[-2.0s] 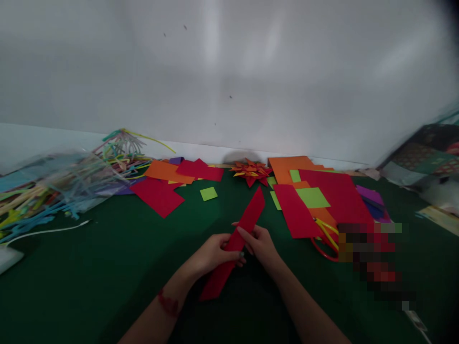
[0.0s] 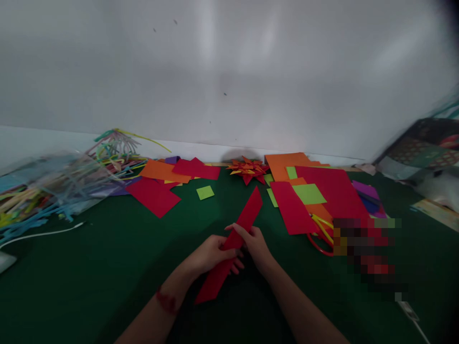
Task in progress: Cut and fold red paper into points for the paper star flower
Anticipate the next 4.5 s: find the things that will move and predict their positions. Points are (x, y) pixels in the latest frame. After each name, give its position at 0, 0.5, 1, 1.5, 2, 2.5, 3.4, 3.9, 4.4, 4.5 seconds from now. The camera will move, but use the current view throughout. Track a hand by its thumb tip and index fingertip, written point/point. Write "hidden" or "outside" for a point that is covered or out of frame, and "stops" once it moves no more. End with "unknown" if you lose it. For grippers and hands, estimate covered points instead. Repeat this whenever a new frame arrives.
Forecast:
red paper strip: (234, 243) (236, 253) (232, 241) (240, 237) (255, 228) (237, 249) (239, 256) (256, 225) (251, 239) (247, 243)
left hand: (241, 250)/(241, 256) (244, 260)/(244, 270) (241, 244)/(242, 251) (242, 250)/(245, 258) (239, 239)/(249, 251) (238, 234)/(246, 249) (244, 249)/(245, 264) (237, 253)/(237, 259) (228, 229)/(235, 220) (235, 235)/(237, 221)
right hand: (235, 224)/(229, 230) (265, 208)/(253, 210) (280, 204)/(259, 210) (248, 219)/(239, 224) (260, 211)/(251, 216) (239, 228)/(230, 233) (278, 205)/(263, 218) (270, 208)/(263, 215) (263, 210)/(253, 216) (258, 213)/(248, 218)

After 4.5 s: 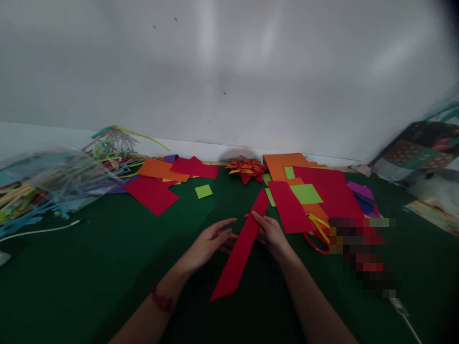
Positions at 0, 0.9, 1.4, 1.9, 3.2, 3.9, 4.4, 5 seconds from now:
red paper strip: (245, 242) (239, 235) (241, 232) (239, 227) (234, 231) (234, 239) (235, 232) (236, 249)
left hand: (233, 233)/(235, 220) (234, 239)/(242, 235) (237, 240)/(246, 233) (229, 223)/(233, 216) (230, 225)/(231, 222) (228, 227)/(228, 225) (229, 223)/(230, 221) (227, 222)/(227, 222)
right hand: (256, 211)/(246, 216) (241, 225)/(233, 221) (244, 221)/(236, 219) (241, 220)/(235, 220) (238, 226)/(231, 216) (239, 229)/(232, 226) (239, 226)/(232, 218) (241, 225)/(232, 220)

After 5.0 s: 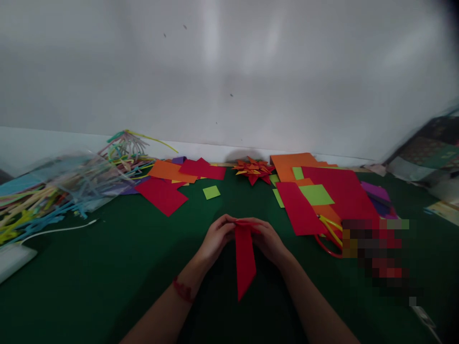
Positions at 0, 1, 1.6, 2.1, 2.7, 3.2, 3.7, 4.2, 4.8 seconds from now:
red paper strip: (245, 250) (238, 242) (244, 232) (244, 234) (244, 220) (246, 223) (248, 226) (246, 227) (239, 210)
left hand: (236, 223)/(236, 223) (243, 229)/(242, 216) (244, 232)/(247, 230) (243, 234)/(245, 238) (229, 218)/(227, 219) (231, 219)/(229, 222) (230, 216)/(233, 216) (228, 213)/(231, 217) (228, 203)/(232, 201)
right hand: (250, 226)/(241, 221) (255, 219)/(246, 211) (257, 215)/(256, 218) (256, 217)/(259, 221) (264, 218)/(265, 217) (266, 221)/(266, 223) (263, 222)/(261, 225) (261, 222)/(259, 225) (260, 205)/(252, 211)

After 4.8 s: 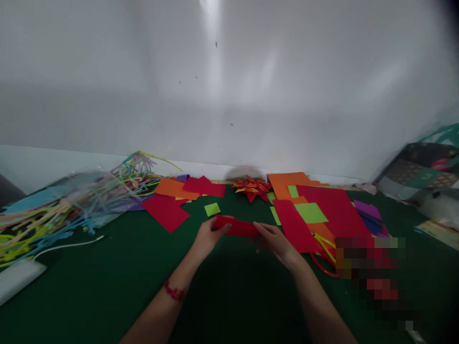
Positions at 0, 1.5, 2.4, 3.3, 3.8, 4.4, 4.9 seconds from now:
red paper strip: (238, 227) (246, 223) (257, 247) (247, 213) (248, 205) (249, 226) (247, 230)
left hand: (228, 220)/(232, 219) (238, 216)/(241, 213) (240, 217)/(241, 218) (230, 203)/(230, 207) (232, 208)/(234, 211) (246, 221)/(251, 223) (248, 216)/(251, 220)
right hand: (257, 223)/(250, 228) (251, 215)/(251, 214) (250, 214)/(245, 216) (256, 214)/(255, 212) (263, 200)/(263, 192) (262, 201)/(255, 205) (260, 203)/(254, 204)

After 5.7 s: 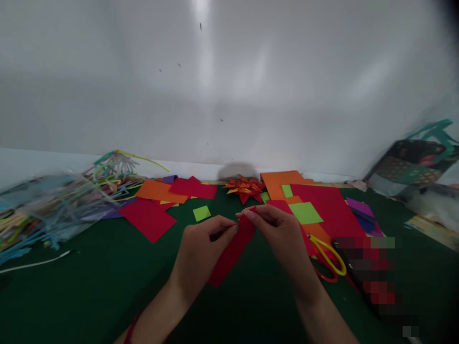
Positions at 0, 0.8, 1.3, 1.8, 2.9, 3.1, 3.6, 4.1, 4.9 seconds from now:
red paper strip: (232, 249) (233, 249) (232, 252) (232, 262) (229, 263) (228, 263) (231, 266) (231, 260) (237, 257)
left hand: (237, 226)/(240, 228) (238, 225)/(242, 225) (237, 226)/(243, 224) (240, 224)/(240, 242) (236, 229)/(243, 235) (237, 229)/(243, 236) (239, 233)/(241, 249) (239, 229)/(244, 239) (247, 233)/(254, 245)
right hand: (249, 213)/(244, 211) (248, 215)/(244, 214) (249, 213)/(243, 214) (243, 216)/(238, 219) (249, 220)/(242, 209) (248, 222)/(241, 212) (253, 215)/(243, 213) (248, 213)/(246, 223) (246, 213)/(252, 226)

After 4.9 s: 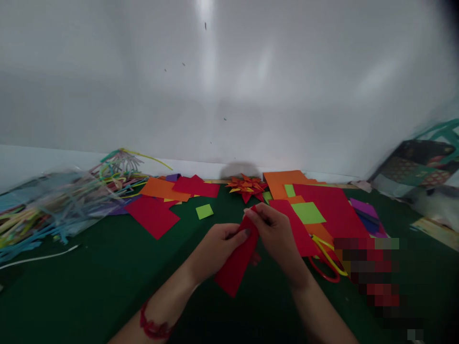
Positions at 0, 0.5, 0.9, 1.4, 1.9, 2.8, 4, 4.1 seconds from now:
red paper strip: (240, 254) (242, 245) (244, 244) (252, 233) (258, 230) (238, 258) (247, 245) (250, 242)
left hand: (250, 230)/(257, 242) (251, 237)/(253, 246) (252, 242)/(251, 247) (252, 232)/(249, 252) (256, 238)/(253, 253) (251, 231)/(259, 249) (258, 240)/(263, 261) (260, 244)/(263, 264)
right hand: (249, 211)/(255, 224) (251, 206)/(254, 218) (254, 205)/(255, 215) (265, 200)/(266, 212) (270, 198)/(270, 209) (244, 212)/(249, 225) (255, 206)/(258, 219) (257, 205)/(260, 218)

